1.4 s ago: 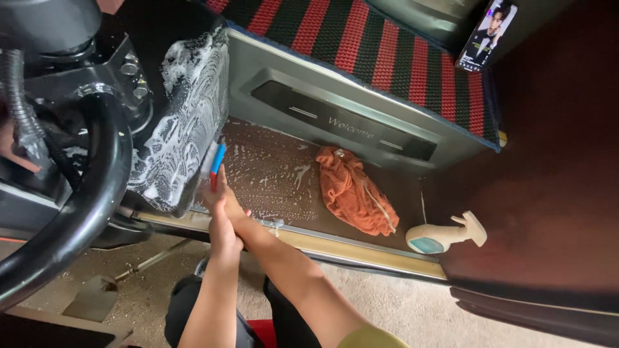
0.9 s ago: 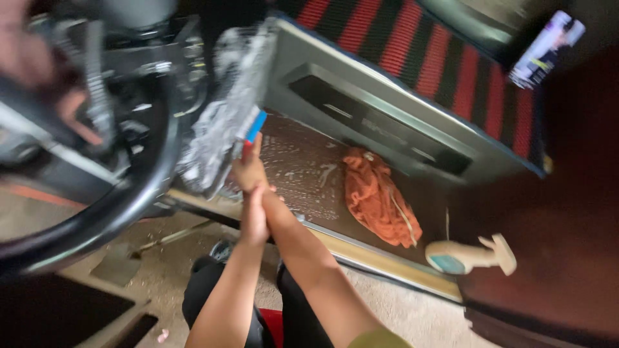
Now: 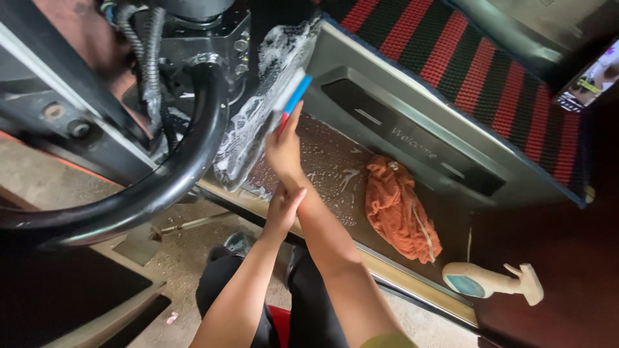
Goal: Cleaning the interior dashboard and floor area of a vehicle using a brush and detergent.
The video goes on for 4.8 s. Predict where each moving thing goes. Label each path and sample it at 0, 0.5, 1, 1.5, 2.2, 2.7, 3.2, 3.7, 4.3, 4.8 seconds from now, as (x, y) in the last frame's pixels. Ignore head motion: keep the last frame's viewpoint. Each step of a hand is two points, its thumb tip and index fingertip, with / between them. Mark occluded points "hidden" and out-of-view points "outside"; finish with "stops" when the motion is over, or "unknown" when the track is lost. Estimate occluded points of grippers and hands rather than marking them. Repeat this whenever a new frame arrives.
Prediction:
blue and red scrub brush: (295, 96) (278, 148) (268, 166) (291, 180) (314, 199) (313, 187) (287, 177) (302, 177) (283, 153) (288, 121)
left hand: (303, 191)/(297, 179) (269, 180)/(263, 180) (263, 182)/(265, 184) (285, 195)/(272, 183) (294, 207)/(288, 196) (295, 197)/(288, 188) (268, 195)/(265, 189) (293, 193)/(285, 178) (281, 173)/(273, 158) (289, 142)/(278, 123)
right hand: (273, 135)/(302, 106) (262, 180)/(279, 157) (260, 205)/(283, 172) (305, 200)/(308, 180) (327, 192)/(326, 181) (336, 193)/(334, 183) (335, 191)/(332, 181) (330, 192)/(328, 182) (332, 193)/(328, 182) (326, 195)/(323, 184)

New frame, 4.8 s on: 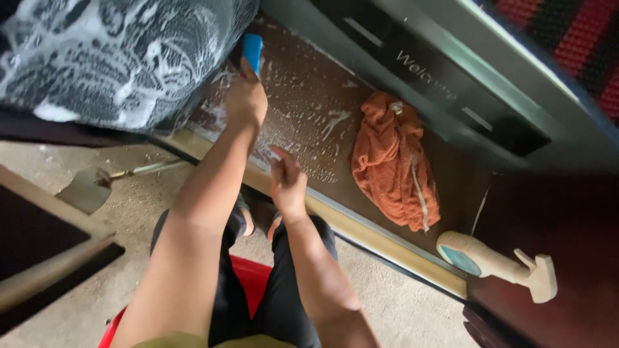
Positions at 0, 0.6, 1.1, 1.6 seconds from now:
blue and red scrub brush: (251, 54) (323, 78) (347, 94) (324, 151)
left hand: (252, 84)/(238, 56) (308, 93)/(303, 73) (327, 109)/(328, 87) (297, 169)/(304, 152)
right hand: (275, 162)/(273, 149) (285, 164)/(284, 154) (299, 165)/(299, 152) (292, 165)/(293, 153)

